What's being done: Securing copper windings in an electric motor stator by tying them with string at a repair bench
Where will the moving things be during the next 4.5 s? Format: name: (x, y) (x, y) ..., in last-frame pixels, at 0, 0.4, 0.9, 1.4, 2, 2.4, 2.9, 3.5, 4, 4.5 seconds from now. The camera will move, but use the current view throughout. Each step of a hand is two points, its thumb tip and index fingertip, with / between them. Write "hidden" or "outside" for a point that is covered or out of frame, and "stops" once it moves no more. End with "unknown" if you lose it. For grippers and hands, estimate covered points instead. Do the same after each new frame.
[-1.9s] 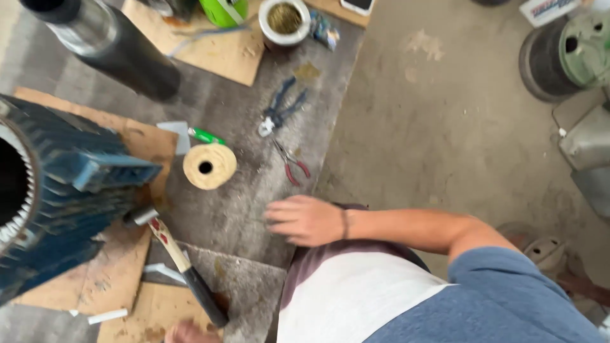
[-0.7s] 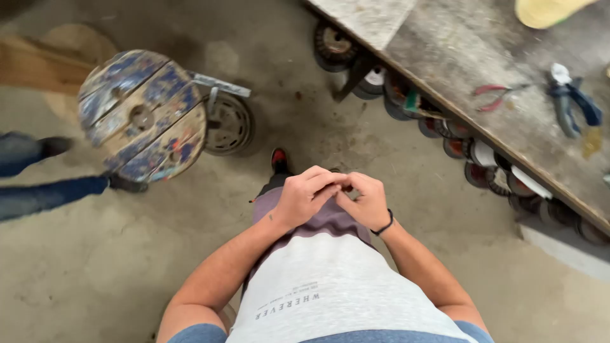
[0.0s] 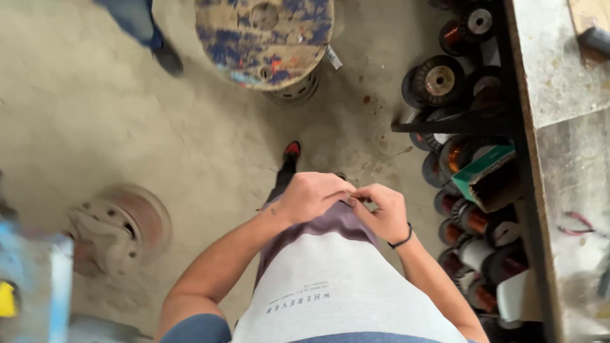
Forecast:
left hand: (349, 195)/(355, 193) (263, 229)/(263, 226) (101, 271)/(96, 265) outside/(1, 198) outside outside outside outside outside outside
right hand: (350, 202)/(351, 200) (280, 225)/(278, 220) (121, 260)/(117, 256) outside outside outside outside outside outside outside

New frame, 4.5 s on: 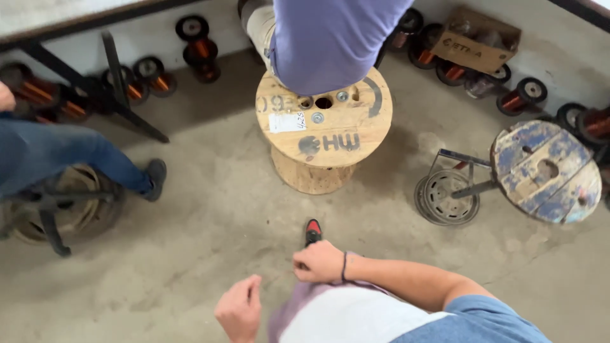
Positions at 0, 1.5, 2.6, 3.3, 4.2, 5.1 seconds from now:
short copper wire needle: hidden hidden (496, 297) hidden outside hidden
left hand: (257, 281)/(257, 280) (219, 207)/(215, 205) (483, 289)/(481, 288) outside (554, 230)/(553, 226) outside
right hand: (300, 271)/(304, 272) (225, 207)/(234, 209) (505, 305)/(504, 307) outside outside outside

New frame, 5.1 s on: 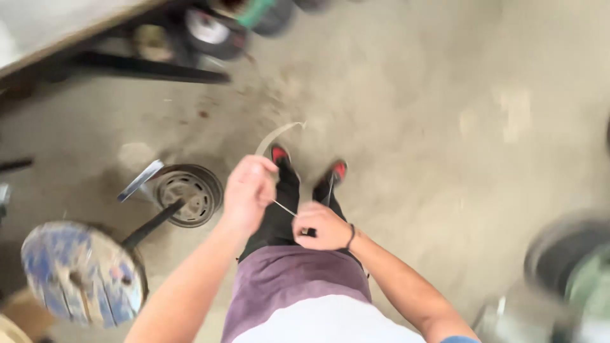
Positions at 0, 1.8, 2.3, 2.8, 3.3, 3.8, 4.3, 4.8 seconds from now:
length of white string: (267, 143) outside outside outside outside outside outside outside
left hand: (254, 163)/(267, 169) outside outside outside outside outside outside outside
right hand: (294, 235)/(297, 236) outside outside outside outside outside outside outside

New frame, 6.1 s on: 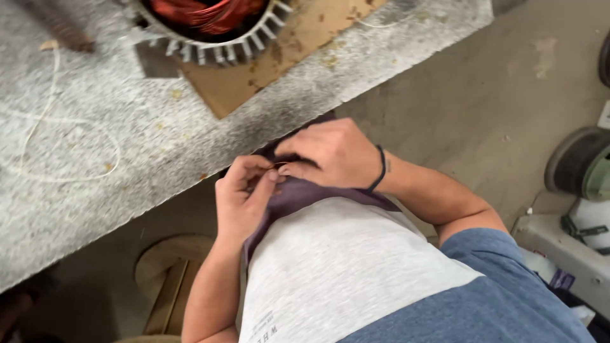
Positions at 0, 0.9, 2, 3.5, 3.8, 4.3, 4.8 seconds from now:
length of white string: (43, 116) (296, 91) (253, 104) (244, 104) (243, 109) (242, 111) (250, 106)
right hand: (278, 164)/(278, 152) (370, 91)/(377, 94) (286, 171)/(274, 164) (279, 154)/(274, 147) (272, 160)/(269, 154) (278, 166)/(274, 165) (275, 168)/(269, 167)

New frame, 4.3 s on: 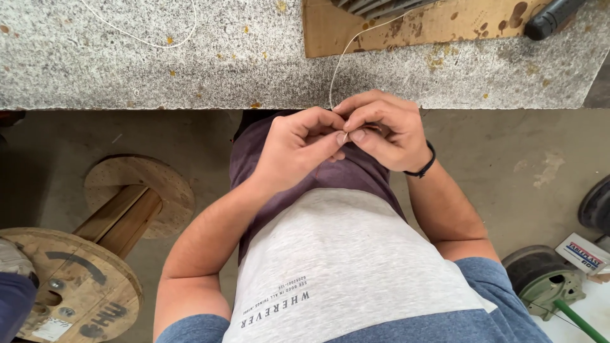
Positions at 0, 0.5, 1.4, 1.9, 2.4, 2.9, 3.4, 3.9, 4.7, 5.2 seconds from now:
short copper wire needle: (344, 136) hidden hidden hidden (325, 155) (326, 156) (321, 158) (324, 159) (325, 167) (333, 154)
length of white string: (340, 59) (351, 59) (363, 63) (377, 65) (374, 61) (369, 53) (385, 54) (382, 60) (382, 57) (390, 53)
left hand: (343, 136)/(348, 129) (341, 134)/(344, 126) (328, 136)/(329, 133) (333, 133)/(341, 128) (333, 143)/(336, 132) (331, 153)/(343, 139) (322, 158)/(336, 144) (326, 161)/(340, 151) (339, 154)/(337, 171) (327, 167)/(320, 187)
right hand: (352, 129)/(347, 127) (349, 130)/(344, 125) (341, 141)/(342, 133) (339, 142)/(334, 128) (340, 142)/(336, 140) (351, 124)/(353, 128) (361, 117)/(360, 113) (351, 144)/(343, 140) (349, 127)/(348, 134) (359, 119)/(361, 123)

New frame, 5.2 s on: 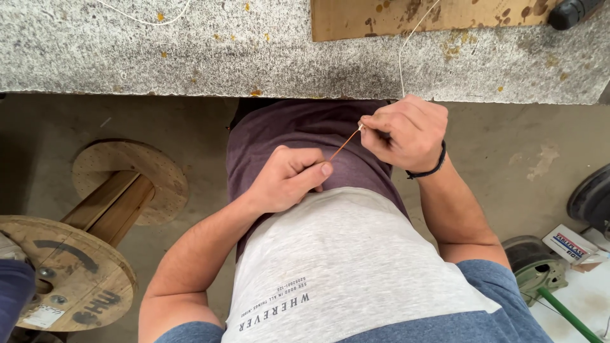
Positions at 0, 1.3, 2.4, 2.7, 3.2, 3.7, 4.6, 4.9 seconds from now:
short copper wire needle: (337, 152) (305, 148) (293, 143) (292, 165) (313, 153) (359, 121) (362, 132) (375, 114)
length of white string: (402, 48) (401, 68) (387, 60) (379, 65) (378, 67) (393, 50) (408, 53) (405, 51)
left hand: (330, 166)/(322, 186) (295, 132)/(280, 169) (340, 138)/(329, 164) (340, 146)/(323, 168) (271, 131)/(279, 170) (218, 170)/(239, 194) (327, 153)/(323, 165) (277, 136)/(283, 147)
right hand: (365, 116)/(367, 121) (345, 156)/(352, 161) (346, 160)/(349, 161) (347, 155)/(345, 163) (360, 159)/(353, 164) (412, 132)/(397, 137) (408, 121)/(415, 119) (426, 102)/(426, 111)

